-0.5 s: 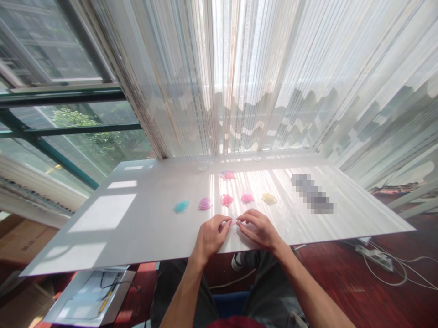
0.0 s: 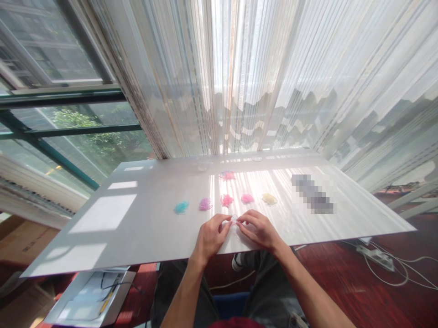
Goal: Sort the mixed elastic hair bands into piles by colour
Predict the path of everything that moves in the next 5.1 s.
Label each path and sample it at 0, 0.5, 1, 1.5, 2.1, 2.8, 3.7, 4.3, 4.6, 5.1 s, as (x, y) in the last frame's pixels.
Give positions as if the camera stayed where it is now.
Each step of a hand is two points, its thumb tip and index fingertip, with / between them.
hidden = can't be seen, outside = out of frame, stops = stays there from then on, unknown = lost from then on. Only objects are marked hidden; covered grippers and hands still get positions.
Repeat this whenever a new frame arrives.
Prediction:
teal hair band: hidden (232, 220) (201, 211) (175, 207) hidden hidden hidden hidden hidden hidden
left hand: (230, 222)/(232, 219) (230, 223)/(232, 222) (198, 214)/(199, 215) (172, 207)/(173, 207) (173, 213)/(176, 210) (232, 231)/(234, 234) (233, 223)/(234, 222) (234, 224)/(236, 223) (233, 225)/(235, 224) (234, 221)/(235, 222)

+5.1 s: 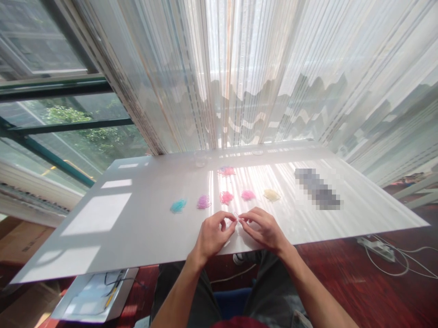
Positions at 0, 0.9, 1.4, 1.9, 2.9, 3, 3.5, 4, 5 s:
pink hair band: (238, 220) (226, 195) (238, 193) (248, 191) hidden hidden hidden hidden hidden
pink hair band: hidden hidden hidden hidden hidden hidden hidden (233, 217) (250, 192)
left hand: (234, 221)/(235, 221) (222, 195)/(224, 197) (232, 194)/(236, 194) (244, 192)/(246, 193) (230, 222)/(232, 216) (228, 222)/(230, 219) (224, 219)/(226, 222) stops
right hand: (242, 221)/(238, 220) (246, 213)/(241, 213) (250, 209)/(246, 209) (258, 205)/(255, 206) (248, 215)/(241, 212) (247, 216)/(240, 214) (241, 216)/(237, 213) (237, 217)/(235, 219) (253, 192)/(251, 193)

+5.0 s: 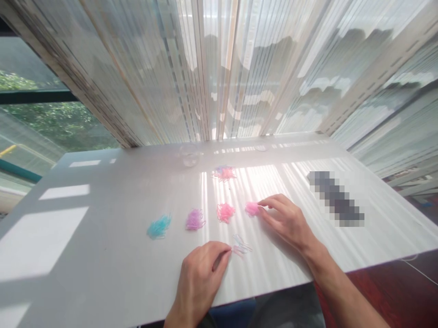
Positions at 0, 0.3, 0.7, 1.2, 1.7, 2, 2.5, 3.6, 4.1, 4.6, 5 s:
coral pink hair band: hidden hidden (233, 252) (232, 253) (224, 227) (223, 209) hidden hidden hidden hidden hidden
left hand: (226, 250)/(230, 254) (225, 251)/(230, 253) (227, 255)/(228, 253) (227, 257)/(230, 254) (218, 233)/(221, 231) (219, 213)/(220, 211) (215, 216)/(217, 210) (227, 248)/(230, 248) stops
right hand: (262, 208)/(259, 209) (261, 221)/(255, 217) (241, 256)/(236, 254) (240, 255)/(236, 255) (246, 245)/(242, 242) (249, 244)/(243, 240) (252, 242)/(245, 240) (243, 249)/(237, 248) (243, 246)/(237, 246) (244, 244)/(240, 247) (241, 249)/(235, 238)

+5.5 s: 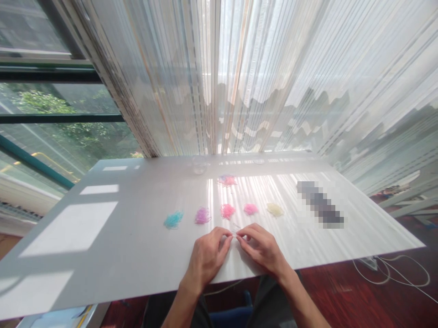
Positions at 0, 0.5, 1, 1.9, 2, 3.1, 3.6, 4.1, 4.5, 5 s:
coral pink hair band: (235, 236) (237, 235) (254, 218) (241, 216) (237, 217) (230, 215) (227, 213) (230, 207) hidden hidden
left hand: (229, 237)/(231, 238) (228, 237)/(230, 238) (227, 236)/(229, 233) (228, 236)/(230, 236) (228, 236)/(230, 236) (228, 237)/(230, 239) (227, 237)/(231, 239) (227, 238)/(231, 240) (227, 237)/(232, 240) (224, 231)/(227, 230)
right hand: (241, 237)/(237, 237) (241, 236)/(238, 238) (256, 218)/(256, 221) (245, 216)/(244, 217) (242, 217)/(240, 218) (233, 215)/(232, 216) (231, 214)/(229, 217) (233, 209)/(229, 208) (226, 210)/(225, 215) (232, 212)/(229, 210)

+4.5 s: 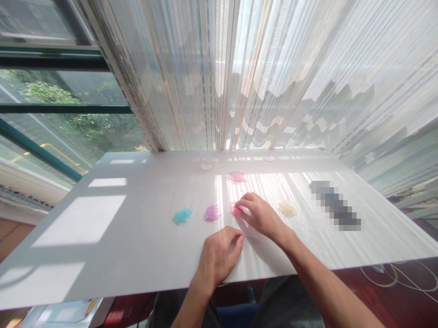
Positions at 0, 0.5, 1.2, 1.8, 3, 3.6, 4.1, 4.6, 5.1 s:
purple hair band: hidden hidden (235, 210) (212, 205) hidden hidden hidden hidden hidden
pink hair band: hidden hidden hidden hidden hidden hidden (214, 209) (265, 199) hidden
left hand: (239, 237)/(243, 240) (235, 231)/(238, 229) (231, 211)/(233, 211) (210, 206)/(211, 206) (224, 232)/(227, 226) (209, 216)/(211, 212) (210, 210)/(211, 209) (263, 200)/(263, 201) (260, 199)/(262, 200)
right hand: (237, 208)/(236, 213) (244, 211)/(240, 208) (248, 215)/(237, 213) (252, 218)/(242, 212) (257, 240)/(257, 237) (256, 235)/(253, 232) (258, 234)/(253, 234) (285, 229)/(280, 230) (286, 232)/(280, 231)

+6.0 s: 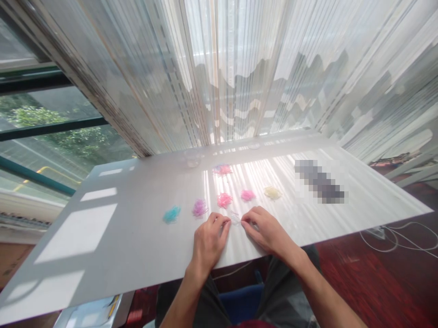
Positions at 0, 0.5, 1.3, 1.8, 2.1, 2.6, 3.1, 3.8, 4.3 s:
pink hair band: hidden (234, 220) (250, 193) hidden hidden hidden hidden hidden hidden
purple hair band: hidden hidden hidden hidden hidden (247, 195) (222, 216) (194, 207) hidden
left hand: (227, 222)/(230, 223) (228, 224)/(230, 223) (228, 224)/(230, 222) (223, 227)/(229, 221) (224, 229)/(230, 225) (224, 227)/(228, 222) (217, 220)/(221, 218) (190, 211)/(193, 207) (223, 234)/(225, 226)
right hand: (244, 222)/(242, 225) (239, 222)/(236, 223) (251, 193)/(251, 196) (254, 207)/(253, 207) (249, 194)/(250, 195) (248, 195)/(248, 197) (228, 217)/(224, 215) (244, 217)/(240, 218) (245, 228)/(243, 222)

